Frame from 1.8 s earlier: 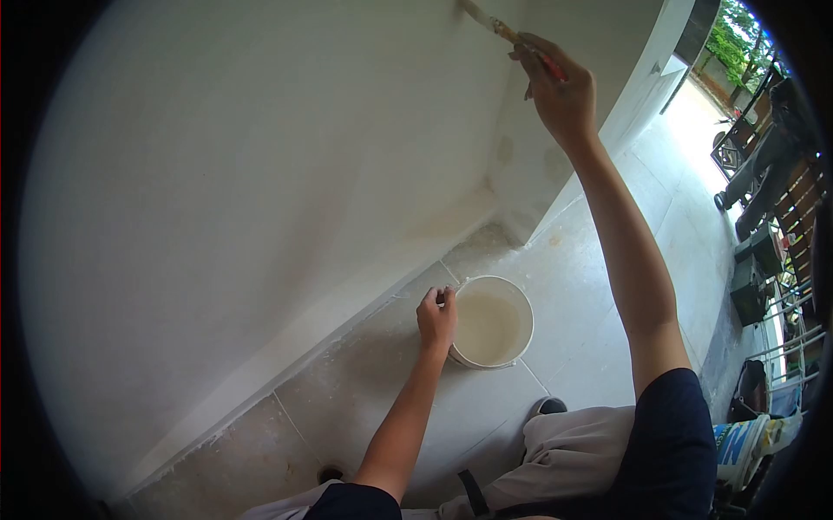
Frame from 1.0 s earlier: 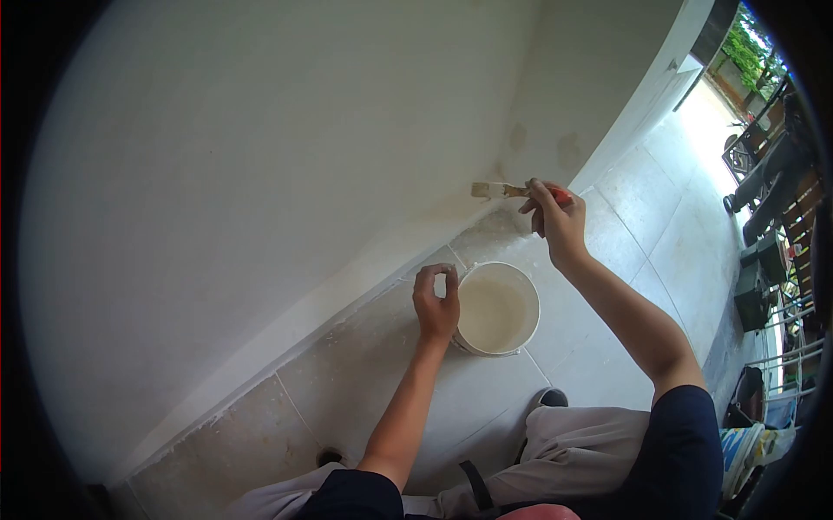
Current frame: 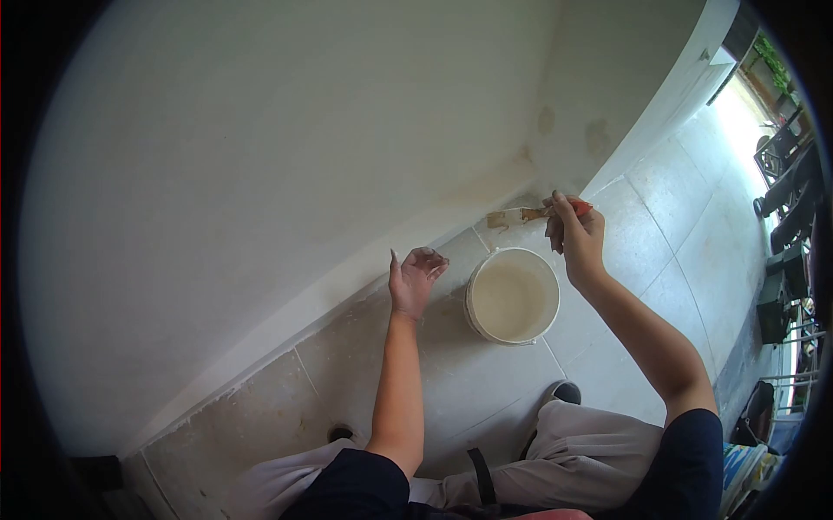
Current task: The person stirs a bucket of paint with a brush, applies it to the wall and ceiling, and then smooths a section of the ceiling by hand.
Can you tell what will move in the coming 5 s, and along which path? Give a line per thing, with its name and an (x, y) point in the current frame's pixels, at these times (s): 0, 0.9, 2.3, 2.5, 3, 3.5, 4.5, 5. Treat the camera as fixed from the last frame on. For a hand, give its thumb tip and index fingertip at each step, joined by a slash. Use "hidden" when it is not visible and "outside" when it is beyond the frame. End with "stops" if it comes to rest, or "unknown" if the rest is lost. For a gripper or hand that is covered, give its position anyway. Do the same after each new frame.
paintbrush with red-tipped handle: (535, 213) (400, 132) (296, 192) (298, 207) (268, 199) (252, 191) (202, 195) (216, 175)
white paint bucket: (513, 296) (509, 298) (506, 310) (506, 313) (506, 312) (507, 311) (506, 301) (505, 301)
left hand: (389, 250)/(429, 254) (491, 270)/(489, 257) stops
right hand: (559, 191)/(546, 205) (425, 164)/(411, 127) (342, 222)/(309, 204) (338, 244)/(304, 222) (313, 239)/(273, 213) (289, 226)/(261, 200) (232, 218)/(203, 186) (259, 201)/(216, 181)

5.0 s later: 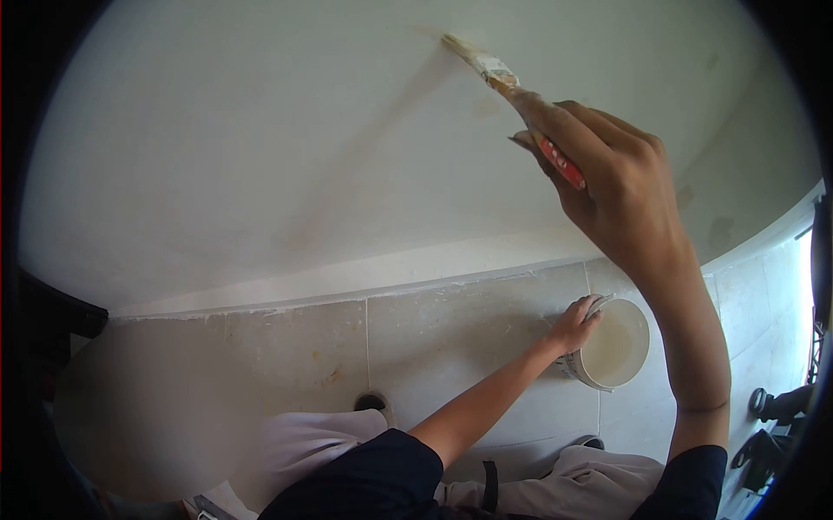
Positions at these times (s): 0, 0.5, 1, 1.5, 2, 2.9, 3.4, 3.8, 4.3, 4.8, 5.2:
paintbrush with red-tipped handle: (510, 94) (487, 97) (467, 113) (515, 184) (662, 291) (617, 321) (602, 292) (527, 301) (633, 312) (655, 331) (679, 258)
white paint bucket: (608, 343) (607, 343) (606, 345) (604, 349) (607, 343) (606, 339) (570, 327) (490, 353) (503, 355) (500, 368) (502, 373)
left hand: (600, 312)/(598, 296) (600, 311)/(598, 296) (600, 312)/(600, 298) (602, 311)/(602, 296) (591, 319)/(598, 296) (585, 319)/(603, 294) (531, 315)/(543, 277) (443, 363)/(430, 329) (459, 368)/(446, 359) (464, 392)/(435, 372) (471, 368)/(443, 358)
right hand: (536, 149)/(519, 100) (526, 149)/(493, 104) (524, 171)/(476, 116) (528, 222)/(520, 187) (687, 268)/(670, 281) (619, 324)/(619, 325) (614, 254)/(610, 275) (542, 254)/(536, 275) (693, 228)/(659, 270) (721, 312)/(674, 324) (756, 272)/(686, 245)

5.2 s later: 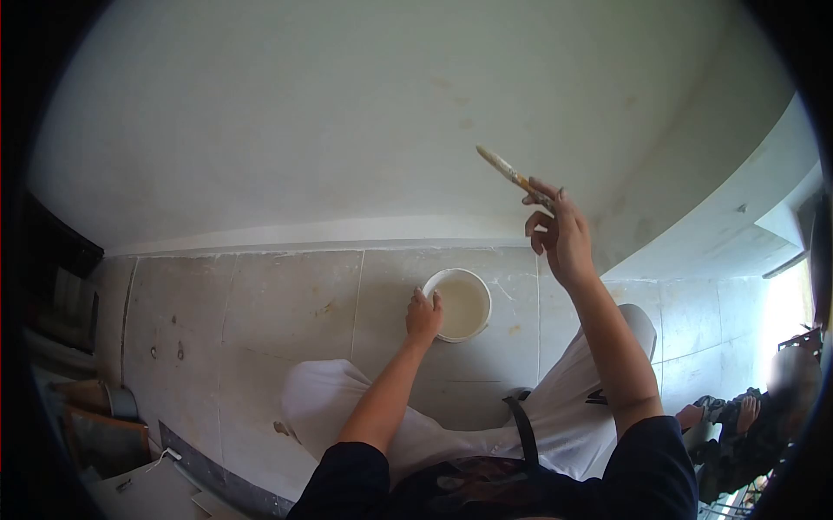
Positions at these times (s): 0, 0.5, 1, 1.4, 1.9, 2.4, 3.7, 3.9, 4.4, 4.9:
paintbrush with red-tipped handle: (521, 182) (461, 108) (448, 120) (441, 116) (443, 116) (448, 103) (464, 98) (474, 92) (481, 101) (464, 79)
left hand: (435, 294)/(416, 288) (425, 287)/(423, 284) (427, 285)/(426, 285) (429, 284)/(427, 282) stops
right hand: (563, 187)/(532, 182) (462, 127)/(464, 109) (448, 136)/(451, 120) (442, 132)/(446, 117) (443, 138)/(444, 122) (450, 118)/(451, 102) (470, 120)/(469, 102) (477, 116)/(477, 97) (486, 118)/(486, 107) (459, 106)/(463, 87)

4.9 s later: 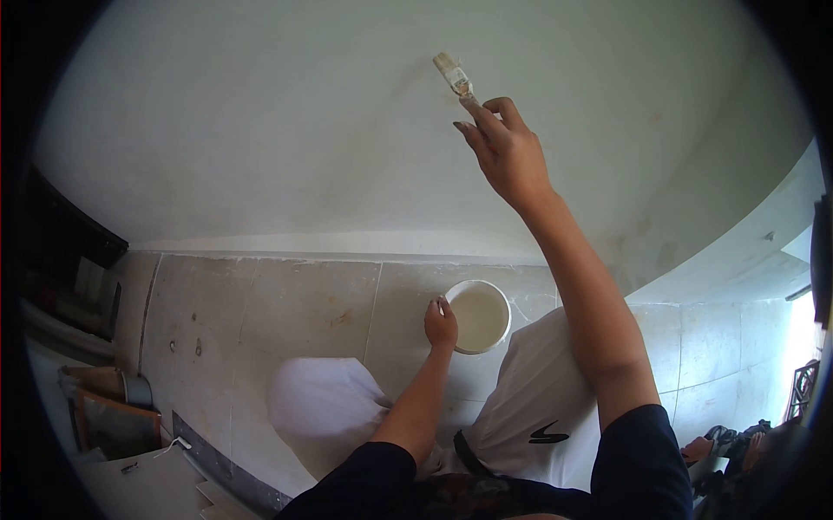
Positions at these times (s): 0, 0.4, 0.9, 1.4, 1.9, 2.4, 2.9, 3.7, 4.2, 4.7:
paintbrush with red-tipped handle: (467, 96) (448, 92) (459, 84) (463, 75) (455, 83) (448, 92) (461, 142) (477, 323) (477, 315) (467, 316)
right hand: (462, 127)/(467, 105) (434, 115)/(445, 98) (445, 107)/(458, 96) (448, 99)/(462, 83) (444, 106)/(452, 90) (437, 121)/(449, 104) (469, 161)/(474, 167) (482, 328)/(486, 327) (486, 323)/(485, 323) (477, 321)/(474, 319)

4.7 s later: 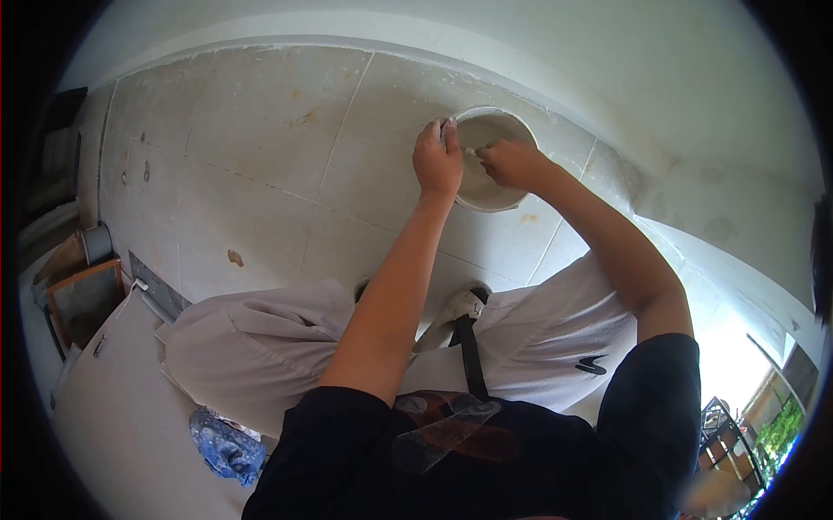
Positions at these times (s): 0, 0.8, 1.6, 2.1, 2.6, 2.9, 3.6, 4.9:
paintbrush with red-tipped handle: (478, 155) (480, 151) (494, 130) (501, 113) (544, 167) (541, 166) (547, 158) hidden
right hand: (489, 166)/(486, 162) (493, 161)/(487, 160) (509, 145)/(507, 142) (519, 140)/(521, 138) (556, 161)/(556, 168) (554, 174)/(562, 177) (556, 177)/(552, 180) unknown

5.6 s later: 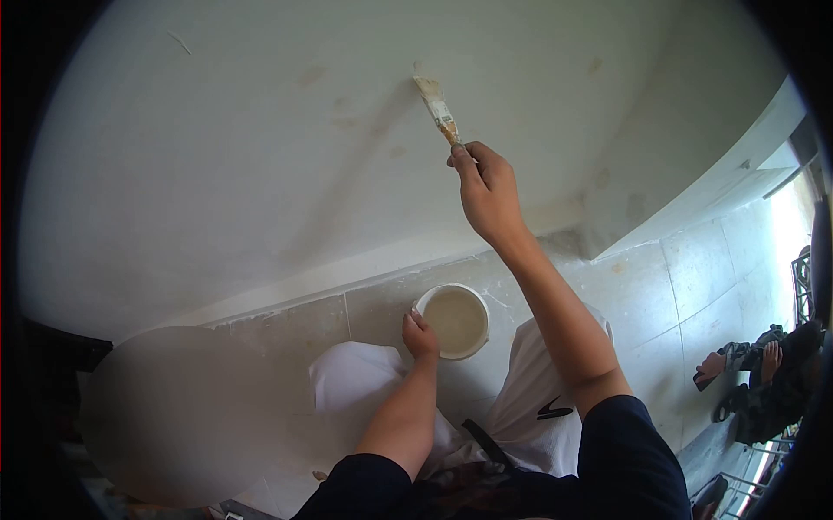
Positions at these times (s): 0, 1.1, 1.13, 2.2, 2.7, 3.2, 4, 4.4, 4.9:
paintbrush with red-tipped handle: (446, 126) (456, 117) (458, 124) (494, 85) (507, 84) (524, 71) (520, 67) (515, 71) (438, 102)
right hand: (459, 149)/(456, 171) (468, 136)/(475, 158) (469, 140)/(477, 161) (505, 106)/(508, 126) (520, 105)/(520, 87) (539, 92)/(538, 103) (536, 86)/(530, 126) (524, 98)/(531, 126) (455, 124)/(455, 113)

